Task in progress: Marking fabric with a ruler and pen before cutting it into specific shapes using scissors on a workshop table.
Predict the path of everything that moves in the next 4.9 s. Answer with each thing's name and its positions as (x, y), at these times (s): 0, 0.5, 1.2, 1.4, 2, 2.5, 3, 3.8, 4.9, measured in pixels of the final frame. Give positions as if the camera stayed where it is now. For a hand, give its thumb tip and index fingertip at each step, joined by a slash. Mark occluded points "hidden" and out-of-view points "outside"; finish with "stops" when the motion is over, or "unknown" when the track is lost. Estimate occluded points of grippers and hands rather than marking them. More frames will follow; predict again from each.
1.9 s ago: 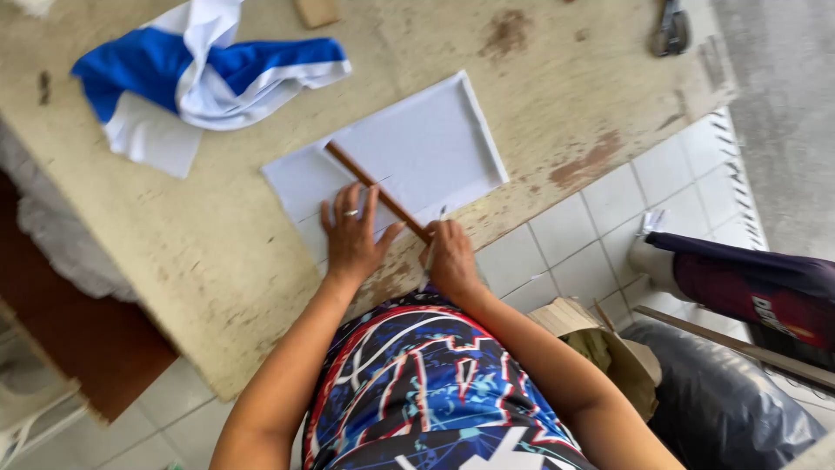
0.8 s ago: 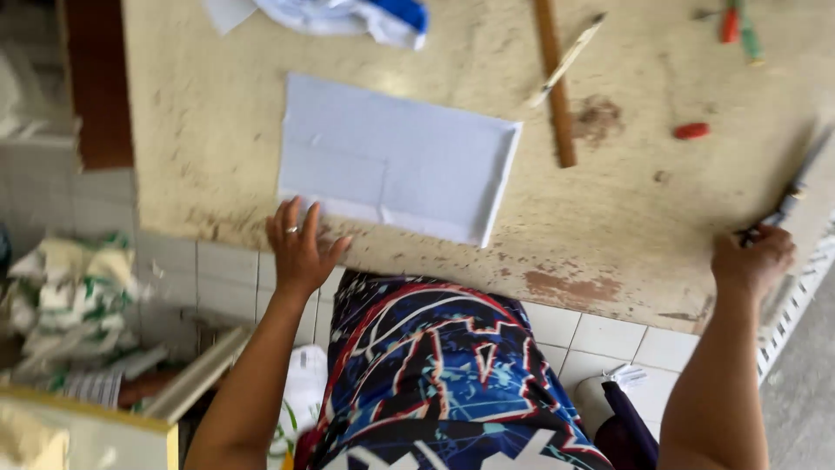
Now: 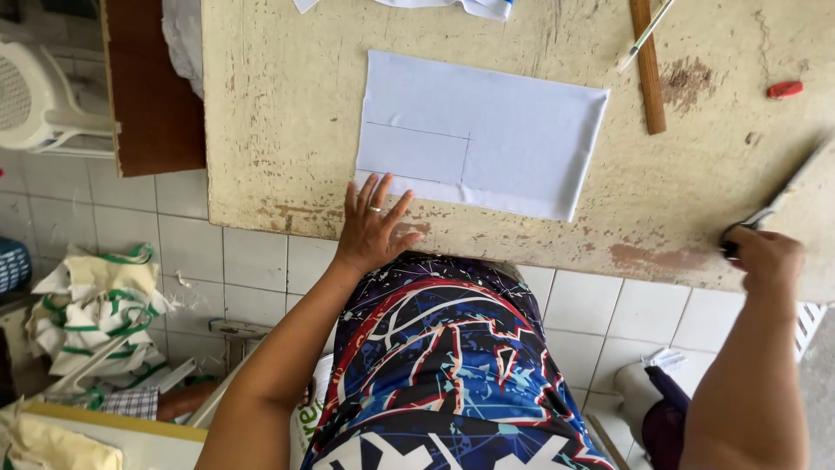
black-handled scissors: (772, 209) (475, 295) (448, 239) (450, 218) (452, 196) (452, 179) (450, 153) (449, 124) (452, 222)
left hand: (421, 235)/(412, 190) (421, 236)/(426, 192) (424, 236)/(428, 191) (423, 235)/(427, 190) (421, 236)/(425, 191) (421, 233)/(424, 188) (420, 233)/(423, 189) (416, 231)/(419, 188) (404, 195)/(416, 212)
right hand: (729, 233)/(746, 233) (481, 320)/(470, 326) (426, 269)/(435, 292) (426, 251)/(437, 274) (430, 228)/(441, 254) (431, 211)/(444, 239) (429, 187)/(441, 219) (439, 151)/(447, 188) (476, 250)/(495, 255)

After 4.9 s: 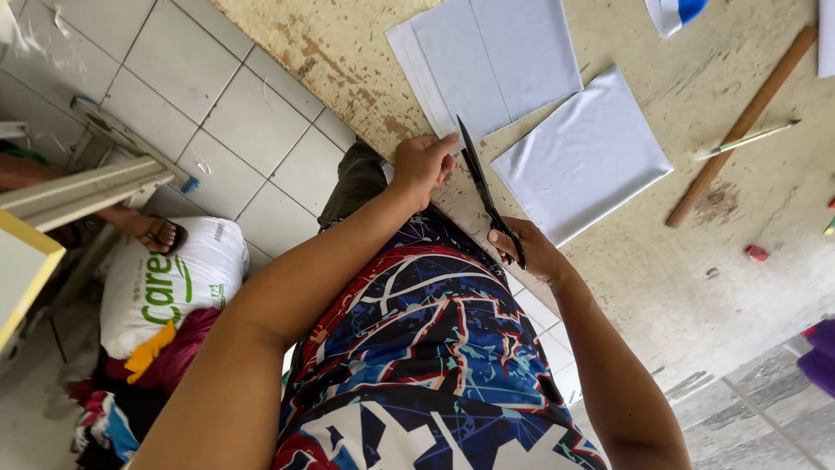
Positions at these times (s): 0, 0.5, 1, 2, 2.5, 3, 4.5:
black-handled scissors: (487, 193) (482, 186) (471, 162) (445, 105) (439, 91) (505, 187) (516, 135)
small white fabric rectangle with pen marks: (463, 72) (447, 70) (444, 64) (424, 62) (419, 63) (436, 63) (436, 63)
left hand: (454, 132)/(452, 156) (456, 138)/(449, 157) (453, 141)/(450, 158) (453, 146)/(445, 164) (449, 144)/(445, 165) (415, 208)/(402, 209) (482, 137)/(467, 61)
right hand: (484, 231)/(494, 246) (483, 228)/(498, 241) (468, 211)/(491, 223) (443, 154)/(469, 170) (441, 142)/(464, 158) (512, 231)/(525, 245) (508, 189)/(542, 199)

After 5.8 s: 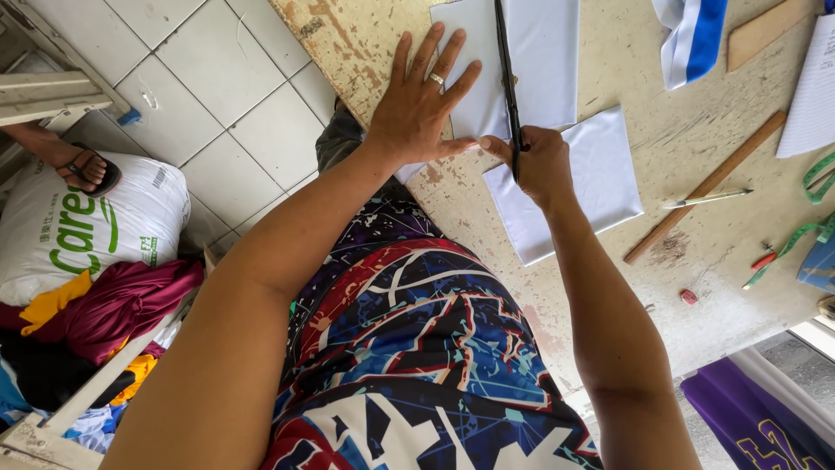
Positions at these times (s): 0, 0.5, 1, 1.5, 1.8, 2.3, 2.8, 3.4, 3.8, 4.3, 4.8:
black-handled scissors: (509, 85) (650, 209) (632, 264) (633, 262) (633, 262) (633, 262) (633, 262) (633, 262) (633, 262) (633, 262) (621, 263)
small white fabric rectangle with pen marks: (470, 68) (470, 68) (489, 53) (477, 0) outside (636, 0) (577, 33) (561, 42) (554, 47) (566, 43) (526, 62)
small white fabric rectangle: hidden (546, 55) (546, 55) (546, 55) (546, 55) (546, 55) (546, 55) (546, 55) (546, 55) (546, 55) (556, 75)
blue fabric rectangle: hidden hidden (481, 120) (499, 75) (492, 3) (504, 15) stops
left hand: (480, 147)/(483, 62) (464, 107)/(448, 27) (438, 95)/(426, 102) (440, 93)/(436, 94) (440, 19)/(425, 67) outside outside outside outside (541, 24)/outside (502, 122)/(537, 71)
right hand: (480, 139)/(534, 159) (604, 238)/(605, 260) (585, 286)/(612, 292) (449, 88)/(439, 107) (446, 84)/(441, 94) (571, 116)/(562, 131) (529, 120)/(520, 137) (524, 121)/(518, 141) (523, 121)/(515, 142) (590, 242)/(587, 247) (579, 296)/(601, 291)

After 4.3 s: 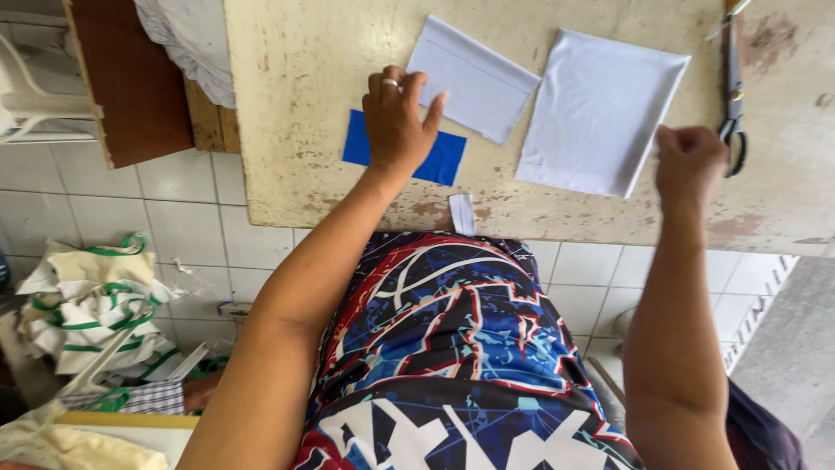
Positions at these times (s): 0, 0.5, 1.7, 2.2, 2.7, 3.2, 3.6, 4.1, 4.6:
black-handled scissors: (733, 99) (725, 107) (534, 184) (521, 167) (511, 142) (489, 127) (482, 112) (492, 102) (715, 160)
small white fabric rectangle with pen marks: (467, 86) (465, 105) (443, 113) stops
small white fabric rectangle: (483, 55) (491, 82) (465, 81) (465, 81) (465, 81) hidden hidden hidden hidden
narrow white and blue fabric offcut: hidden hidden hidden hidden hidden hidden hidden (477, 85) (497, 102)
left hand: (442, 94)/(424, 87) (489, 148)/(474, 102) (482, 168)/(460, 104) (481, 172)/(459, 104) (482, 170)/(457, 105) (478, 171)/(457, 105) (474, 173)/(456, 106) (472, 174)/(451, 109) (513, 124)/(508, 115)
right hand: (657, 138)/(660, 145) (708, 176)/(729, 150) (532, 230)/(562, 234) (518, 217)/(553, 220) (508, 198)/(551, 198) (487, 176)/(528, 180) (475, 167)/(521, 167) (492, 158)/(527, 174) (678, 199)/(702, 228)

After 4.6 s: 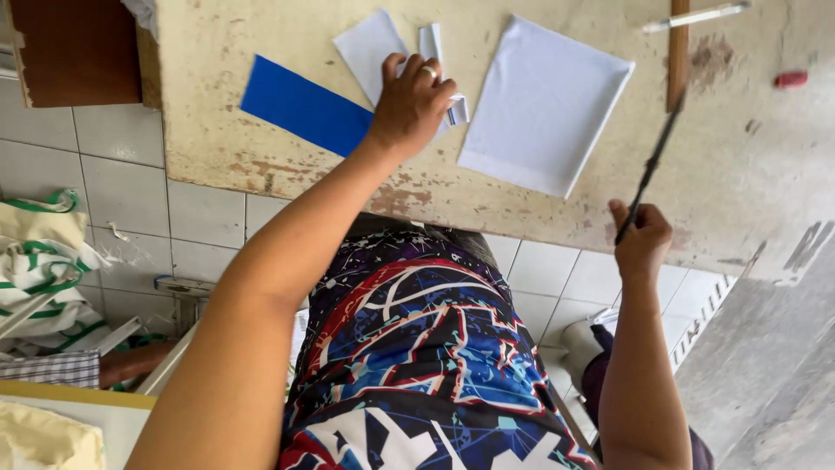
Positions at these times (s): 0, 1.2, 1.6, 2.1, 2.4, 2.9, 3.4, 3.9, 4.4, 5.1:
black-handled scissors: (650, 167) (706, 170) stops
small white fabric rectangle with pen marks: (374, 55) (404, 83) (410, 98) (432, 158) (413, 155) (377, 148) (369, 159) (367, 160) (365, 162) (367, 149)
left hand: (455, 101)/(450, 90) (405, 148)/(405, 143) (411, 155)/(410, 171) (421, 133)/(413, 138) (392, 132)/(386, 141) (344, 136)/(346, 152) (316, 155)/(319, 162) (311, 155)/(311, 163) (309, 155)/(310, 163) (353, 141)/(343, 166)
right hand: (613, 202)/(631, 233) (433, 206)/(433, 198) (424, 145)/(421, 158) (463, 189)/(474, 192) (460, 168)/(460, 174) (424, 158)/(425, 169) (418, 170)/(421, 177) (422, 173)/(420, 177) (426, 175)/(421, 174) (452, 185)/(448, 174)

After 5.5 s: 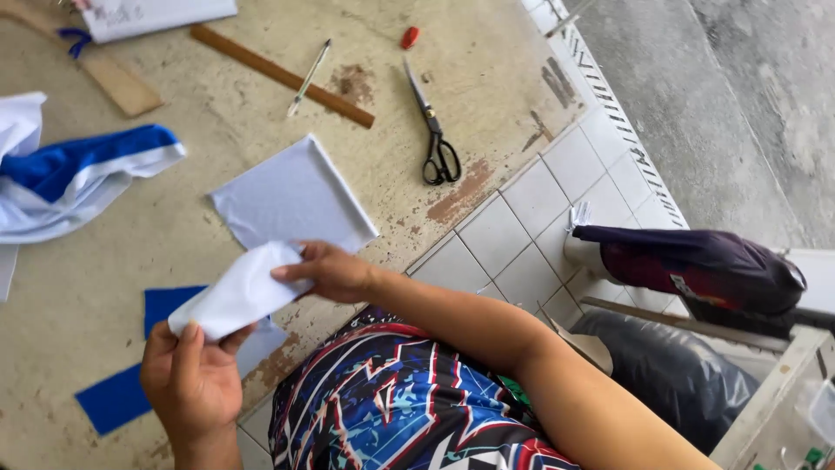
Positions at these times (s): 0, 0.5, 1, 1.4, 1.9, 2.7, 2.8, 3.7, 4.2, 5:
black-handled scissors: (433, 128) (433, 128) (433, 128) (433, 128) (433, 128) (436, 116) (435, 111) (420, 188) (408, 190) (375, 215)
large white fabric piece: (295, 205) (295, 205) (295, 205) (295, 205) (295, 205) (295, 204) (306, 203) (313, 207) stops
small white fabric rectangle with pen marks: (239, 290) (270, 218) (308, 223) (310, 227) (308, 227) (305, 226) (309, 222) (316, 239) stops
left hand: (196, 324)/(196, 319) (210, 250)/(226, 258) (267, 265)/(271, 267) (265, 267)/(268, 269) (265, 269)/(267, 273) (328, 265)/(315, 264) (373, 248)/(358, 245) (376, 236)/(377, 238) stops
right hand: (279, 272)/(268, 265) (319, 197)/(323, 195) (350, 209)/(358, 208) (353, 213)/(362, 211) (352, 213)/(362, 210) (434, 162)/(452, 143) (441, 159)/(455, 142) (458, 193)/(457, 185) (443, 191)/(448, 177) (410, 224)/(421, 205)

